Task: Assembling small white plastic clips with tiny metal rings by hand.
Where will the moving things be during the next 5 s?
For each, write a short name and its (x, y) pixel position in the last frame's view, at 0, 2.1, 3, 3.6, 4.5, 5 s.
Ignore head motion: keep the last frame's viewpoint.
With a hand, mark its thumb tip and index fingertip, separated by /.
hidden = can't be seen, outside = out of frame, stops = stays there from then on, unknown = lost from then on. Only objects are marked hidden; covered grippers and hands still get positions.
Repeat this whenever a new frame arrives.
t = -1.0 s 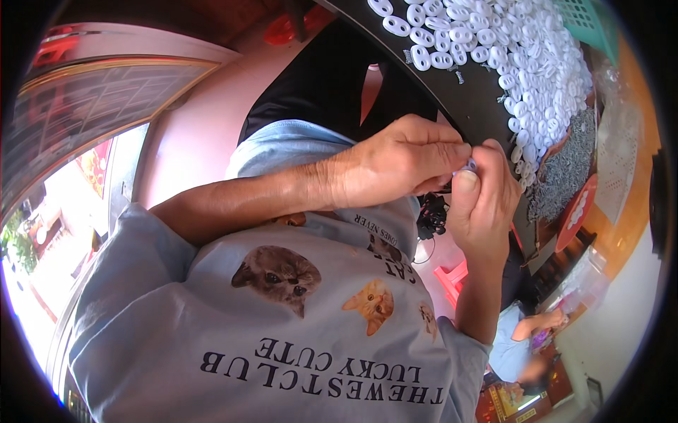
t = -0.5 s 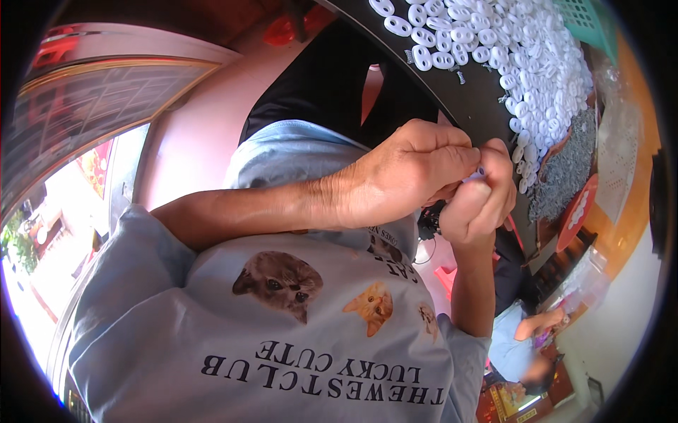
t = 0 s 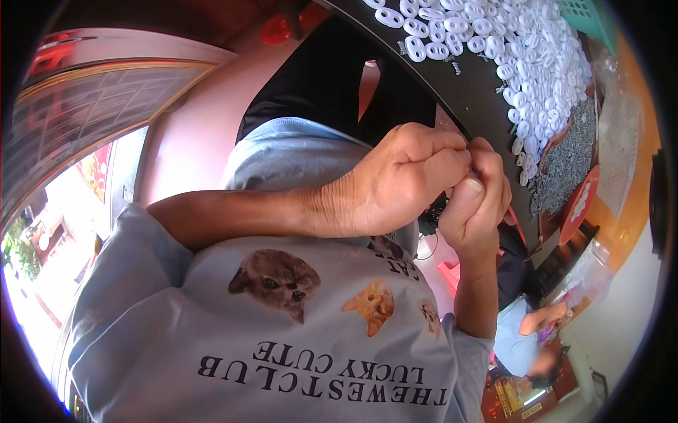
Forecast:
white oval cord lock: hidden hidden (461, 184) (472, 190) (512, 201) (493, 211)
left hand: (460, 169)/(452, 188) (433, 200)/(428, 199) (464, 170)/(448, 191) (475, 179)/(453, 195) (510, 178)/(476, 212) (504, 199)/(476, 220)
right hand: (452, 171)/(461, 161) (422, 202)/(443, 191) (432, 187)/(470, 175) (458, 188)/(475, 183) (518, 202)/(535, 189) (501, 210)/(501, 210)

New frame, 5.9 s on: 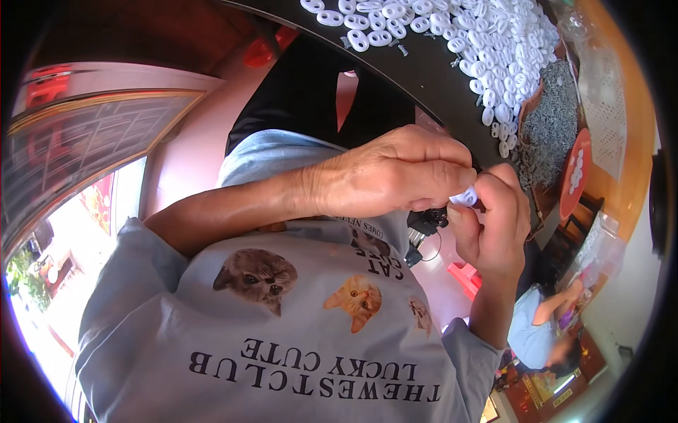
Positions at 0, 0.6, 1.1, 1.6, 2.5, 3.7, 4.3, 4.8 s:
white oval cord lock: (464, 197) (579, 171) hidden hidden hidden hidden hidden hidden
left hand: (468, 180)/(450, 202) (453, 158)/(436, 175) (448, 146)/(431, 164) (445, 146)/(427, 152) (472, 142)/(453, 131) (437, 142)/(433, 127) (465, 157)/(442, 166) (462, 161)/(458, 161)
right hand: (448, 195)/(473, 181) (578, 174)/(573, 175) (478, 68)/(480, 49) (478, 45)/(466, 19) (474, 13)/outside (464, 123)/(458, 136) (455, 169)/(461, 173) (532, 159)/(536, 165)

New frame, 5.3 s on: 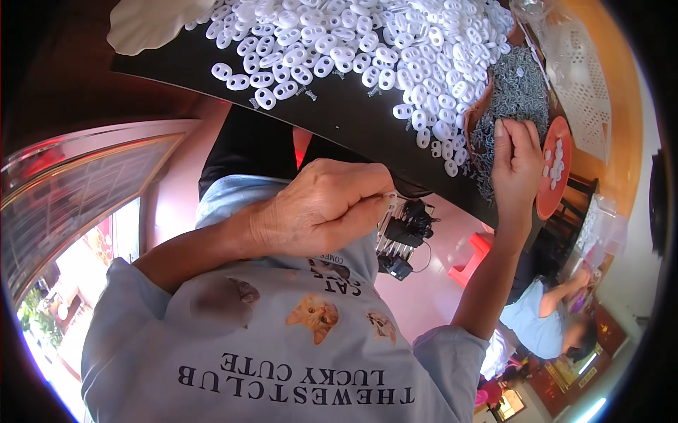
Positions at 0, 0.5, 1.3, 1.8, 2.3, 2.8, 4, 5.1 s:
small white plastic insert: (391, 199) (384, 189) (385, 197) (383, 200) (379, 195) (376, 192) (373, 179) (370, 153)
tiny metal spring: hidden hidden (399, 194) (398, 196) (389, 193) hidden (386, 177) (383, 150)
left hand: (380, 201)/(378, 202) (377, 191)/(373, 194) (381, 200)/(380, 213) (376, 205)/(378, 218) (372, 201)/(374, 216) (369, 196)/(372, 213) (359, 172)/(361, 191) (363, 154)/(358, 173)
right hand: (501, 127)/(503, 124) (509, 133)/(510, 137) (408, 185)/(414, 187) (404, 186)/(411, 189) (397, 184)/(404, 186) (390, 181)/(398, 188) (456, 104)/(454, 92) (441, 52)/(437, 39)

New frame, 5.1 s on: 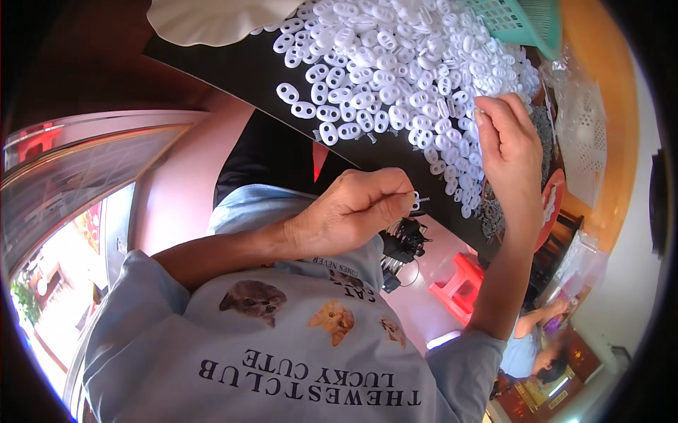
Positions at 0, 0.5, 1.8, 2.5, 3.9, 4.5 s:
small white plastic insert: (414, 201) (410, 202) (397, 195) (402, 212) (402, 207) (407, 206)
tiny metal spring: (425, 200) (420, 200) (409, 191) (410, 210) hidden hidden
white oval two-hole plastic shell: hidden hidden (454, 170) (421, 204) (412, 201) (417, 196)
left hand: (409, 202)/(400, 215) (404, 204)/(402, 213) (391, 195)/(389, 211) (395, 214)/(392, 224) (398, 210)/(393, 221) (400, 200)/(401, 215)
right hand: (482, 117)/(482, 105) (461, 99)/(462, 87) (460, 164)/(462, 160) (430, 197)/(427, 185) (422, 197)/(419, 174) (399, 211)/(423, 176)

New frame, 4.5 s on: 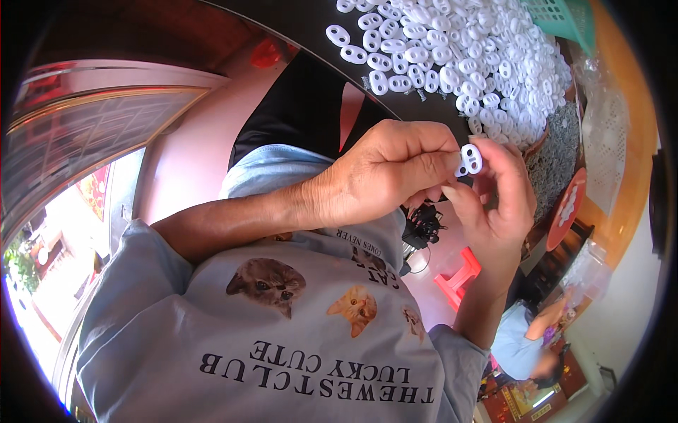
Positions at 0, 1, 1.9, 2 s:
small white plastic insert: (461, 168) (449, 191) (443, 181) (443, 181)
white oval two-hole plastic shell: (471, 159) (456, 183) (452, 174) (452, 174)
left hand: (455, 160)/(452, 179) (452, 168)/(438, 188) (449, 157)/(432, 182) (450, 159)/(434, 183)
right hand: (450, 174)/(479, 138) (444, 189)/(461, 167) (434, 188)/(459, 153) (430, 187)/(457, 150)

